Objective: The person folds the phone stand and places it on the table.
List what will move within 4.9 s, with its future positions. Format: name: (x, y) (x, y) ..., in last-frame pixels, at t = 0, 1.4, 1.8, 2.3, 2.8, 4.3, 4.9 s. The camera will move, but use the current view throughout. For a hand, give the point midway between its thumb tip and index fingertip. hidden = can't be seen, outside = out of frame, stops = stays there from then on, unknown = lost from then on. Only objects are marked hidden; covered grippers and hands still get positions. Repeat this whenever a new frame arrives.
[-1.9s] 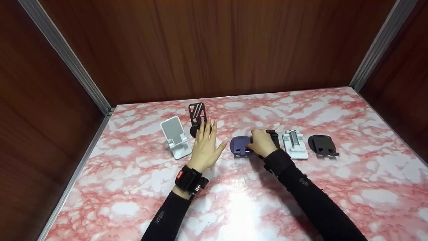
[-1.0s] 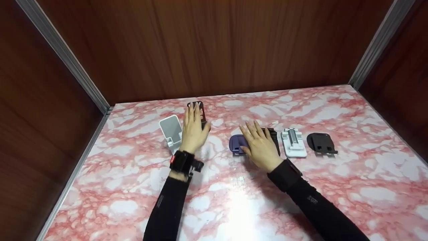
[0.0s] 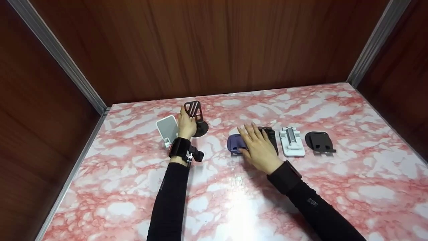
black slotted phone stand with round base: (197, 118) (208, 120) (220, 124) (231, 133) (232, 135) (237, 135) (239, 136)
left hand: (191, 109) (206, 110) (218, 113) (228, 123) (230, 127) (232, 134) (234, 135)
right hand: (242, 136) (240, 137) (242, 131) (243, 133) (245, 138) (248, 133) (251, 128)

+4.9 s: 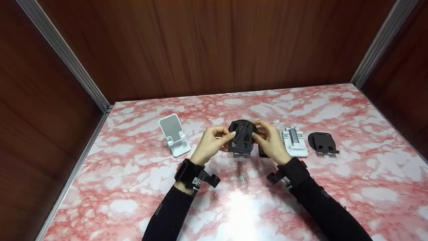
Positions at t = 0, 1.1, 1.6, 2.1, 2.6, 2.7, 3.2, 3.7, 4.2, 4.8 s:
left hand: (237, 135) (239, 136) (238, 137) (239, 137) (239, 137) (239, 136) (236, 129) stops

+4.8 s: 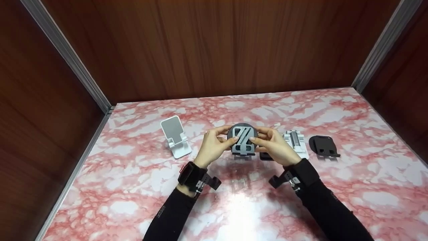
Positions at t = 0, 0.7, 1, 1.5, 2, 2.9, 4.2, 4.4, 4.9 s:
black slotted phone stand with round base: (243, 139) (241, 139) (237, 138) (216, 134) (215, 143) stops
left hand: (240, 130) (239, 130) (235, 128) (216, 126) (215, 133) (213, 139) (227, 127) (228, 128) (213, 122)
right hand: (253, 131) (251, 132) (252, 129) (259, 124) (259, 128) unknown

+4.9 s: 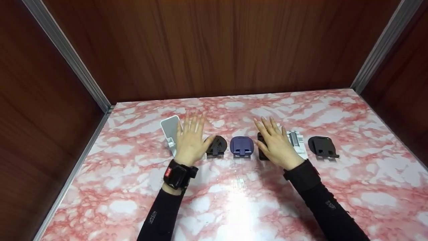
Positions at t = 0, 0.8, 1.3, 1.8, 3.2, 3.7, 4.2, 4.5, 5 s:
white phone stand with gray pad: (171, 135) (171, 135) (176, 136) (175, 137) (218, 138) stops
left hand: (213, 122) (177, 117) (168, 117) (168, 124) (211, 119) (218, 121) stops

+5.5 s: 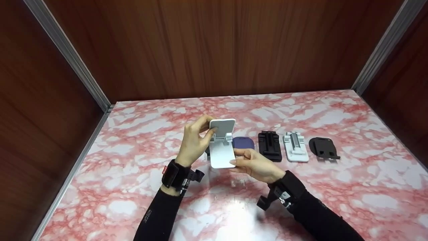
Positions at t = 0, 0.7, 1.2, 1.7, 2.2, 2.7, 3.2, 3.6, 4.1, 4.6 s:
white phone stand with gray pad: (223, 143) (231, 141) (234, 138) (238, 133) stops
left hand: (221, 124) (230, 134) (235, 134) (226, 118) (233, 128) (235, 132) stops
right hand: (231, 156) (239, 146) (243, 136) (247, 135) stops

